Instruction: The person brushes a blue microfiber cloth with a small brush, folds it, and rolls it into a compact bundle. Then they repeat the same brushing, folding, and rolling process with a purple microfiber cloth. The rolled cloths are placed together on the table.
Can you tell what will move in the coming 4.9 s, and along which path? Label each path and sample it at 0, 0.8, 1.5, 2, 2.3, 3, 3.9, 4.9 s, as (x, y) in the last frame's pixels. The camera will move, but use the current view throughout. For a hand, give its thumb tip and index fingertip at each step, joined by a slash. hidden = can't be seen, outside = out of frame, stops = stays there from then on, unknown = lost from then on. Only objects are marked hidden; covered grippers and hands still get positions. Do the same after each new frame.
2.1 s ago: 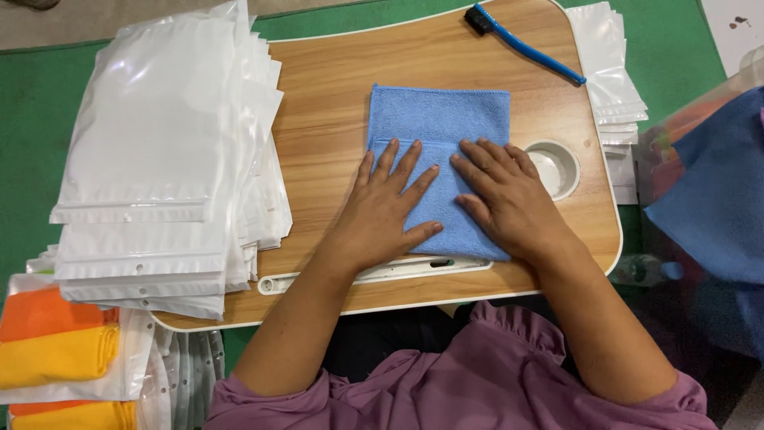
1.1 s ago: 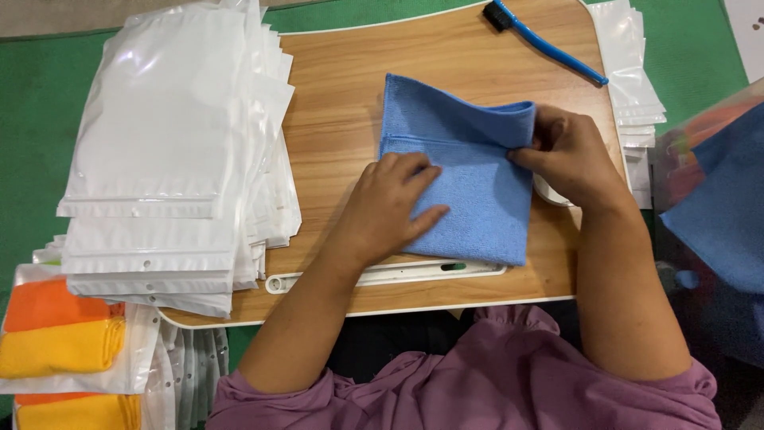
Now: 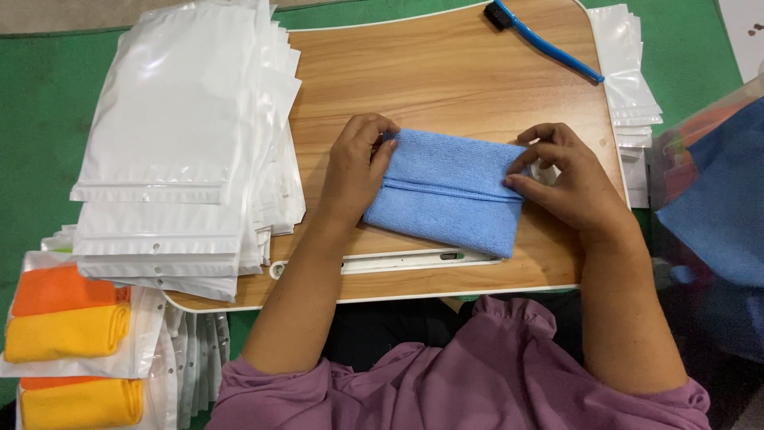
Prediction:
light blue microfiber cloth: (449, 192) (447, 192) (450, 160) (453, 136) (455, 136) (456, 138) (448, 136) (447, 137)
left hand: (391, 142)/(395, 129) (391, 141)/(396, 126) (369, 118)/(366, 75) (391, 141)/(382, 113) (394, 141)/(382, 118) (399, 142)/(386, 136) (379, 139)/(385, 129) (434, 182)/(437, 144)
right hand: (506, 183)/(508, 172) (502, 194)/(515, 179) (533, 156)/(520, 103) (523, 118)/(530, 97) (525, 123)/(525, 108) (528, 115)/(537, 101) (458, 165)/(453, 126) (508, 105)/(520, 46)

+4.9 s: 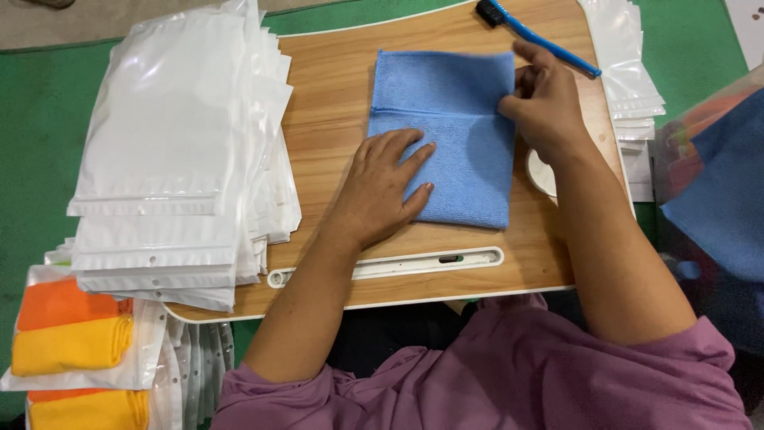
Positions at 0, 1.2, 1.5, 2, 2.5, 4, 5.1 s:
light blue microfiber cloth: (442, 139) (440, 177) (439, 175) (447, 162) (442, 172) (505, 41) (505, 27)
small blue brush with black bristles: (537, 41) (537, 41) (537, 41) (537, 41) (537, 41) (587, 19) (535, 54)
left hand: (430, 186)/(432, 146) (387, 149)/(381, 126) (386, 154)/(376, 118) (373, 175)/(378, 156) (387, 186)/(377, 166) (461, 45)/(440, 20) (626, 82)/(654, 39)
right hand: (503, 104)/(513, 44) (506, 159)/(508, 155) (504, 163)/(506, 110) (521, 162)/(514, 142) (507, 203)/(502, 185) (608, 84)/(609, 37) outside

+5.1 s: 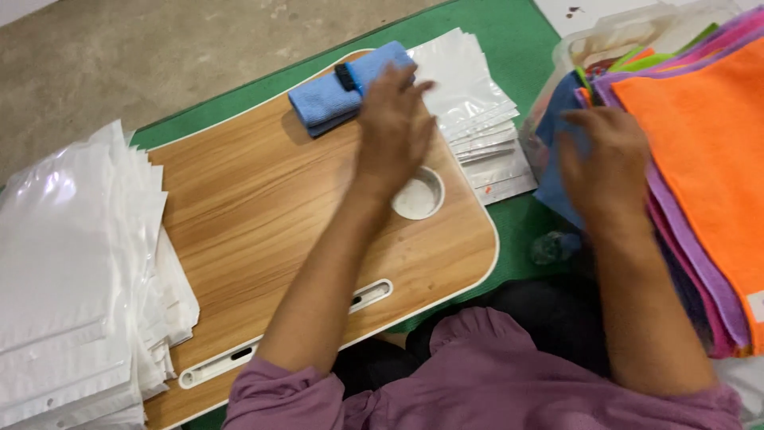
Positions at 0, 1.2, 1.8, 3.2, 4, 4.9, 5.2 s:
purple microfiber cloth: (680, 233) (680, 233) (746, 183) hidden outside (247, 346) (130, 350)
orange microfiber cloth: (710, 167) outside outside outside hidden hidden hidden
lime green microfiber cloth: (668, 54) (668, 54) outside (648, 139) stops
left hand: (431, 116)/(430, 83) (646, 181)/(648, 152) (638, 134)/(633, 106) outside outside unknown
right hand: (566, 133)/(562, 115) (756, 169)/(755, 172) (763, 155)/outside outside outside (371, 345)/(355, 318) (481, 237)/(452, 224)

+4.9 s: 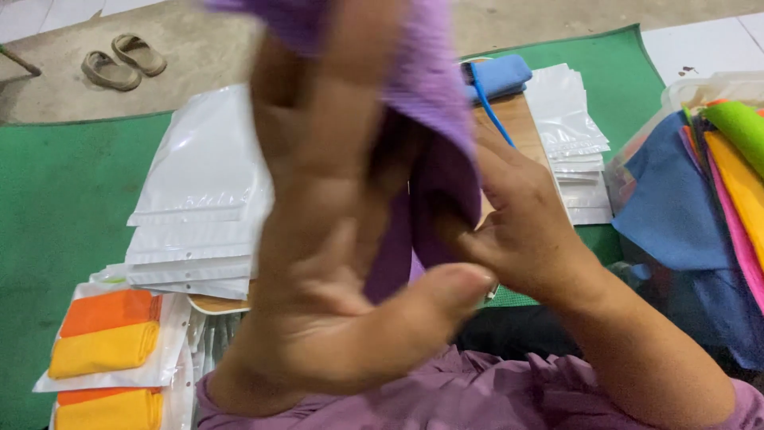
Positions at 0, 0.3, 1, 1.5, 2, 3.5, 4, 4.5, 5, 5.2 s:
small blue brush with black bristles: (487, 106) (487, 106) (487, 106) hidden hidden (528, 154) (468, 181) (521, 160) (456, 166) (482, 146)
purple microfiber cloth: (412, 131) (306, 162) (314, 55) (390, 161) (389, 164) (394, 171) (396, 179) stops
left hand: (472, 261)/(343, 14) outside (190, 223)/(166, 177) (332, 298)/(330, 261) (327, 261)/(327, 237) (327, 274)/(324, 246) (330, 252)/(320, 225) (355, 239)/(328, 203) (356, 242)/(320, 196) (355, 241)/(320, 197)
right hand: (446, 214)/(442, 188) (540, 171)/(520, 157) unknown

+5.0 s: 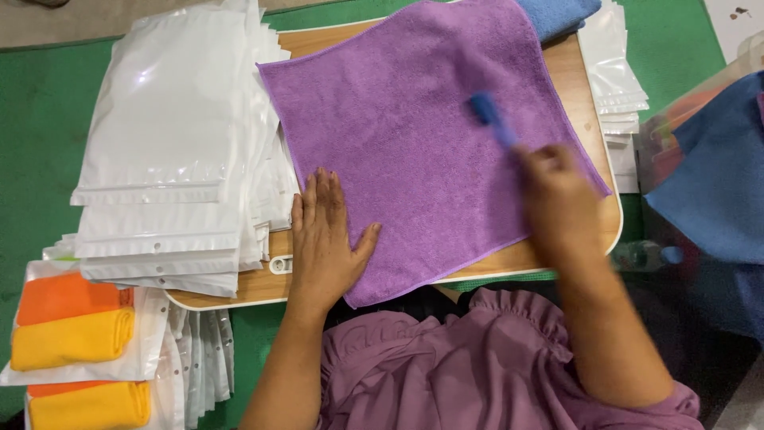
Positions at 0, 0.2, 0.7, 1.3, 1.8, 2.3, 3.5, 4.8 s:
small blue brush with black bristles: (503, 133) (541, 107) (548, 108) (587, 150) (564, 185) (490, 230) (519, 228) hidden
purple microfiber cloth: (424, 148) (424, 148) (424, 148) (424, 148) (424, 148) (424, 148) (424, 148) (496, 197)
left hand: (378, 226)/(334, 169) (377, 225)/(335, 171) (389, 231)/(338, 170) (398, 247)/(345, 173) (399, 250)/(349, 174) (375, 226)/(349, 176) (372, 244)/(360, 204) (368, 342)/(377, 334)
right hand: (527, 180)/(513, 154) (558, 170)/(546, 136) (565, 168)/(553, 132) (596, 212)/(589, 174) (582, 238)/(569, 205) (532, 272)/(507, 243) (546, 274)/(533, 256) (736, 228)/(746, 198)

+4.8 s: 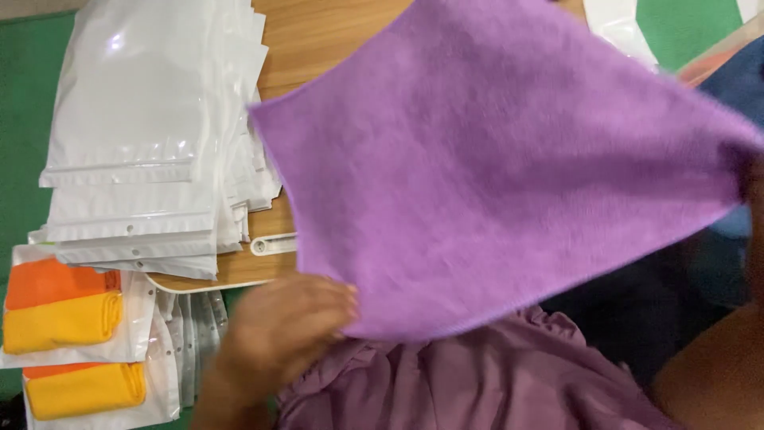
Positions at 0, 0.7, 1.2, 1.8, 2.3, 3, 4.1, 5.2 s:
small blue brush with black bristles: hidden (474, 189) (418, 209) (379, 180) (353, 149) (360, 121) (591, 73) (540, 53)
purple microfiber cloth: (489, 173) (453, 153) (453, 153) (453, 153) (453, 153) (453, 153) (453, 153) (438, 168)
left hand: (345, 327)/(355, 319) (381, 241)/(342, 188) (374, 231)/(334, 172) (371, 226)/(322, 172) (372, 224)/(324, 173) (373, 225)/(318, 170) (372, 224)/(334, 174) (273, 165)/(272, 121)
right hand: (743, 202)/(756, 169) (520, 223)/(497, 210) (468, 241)/(438, 219) (450, 217)/(421, 192) (429, 188)/(409, 163) (427, 163)/(427, 141) (626, 135)/(612, 95) (446, 84)/(455, 82)

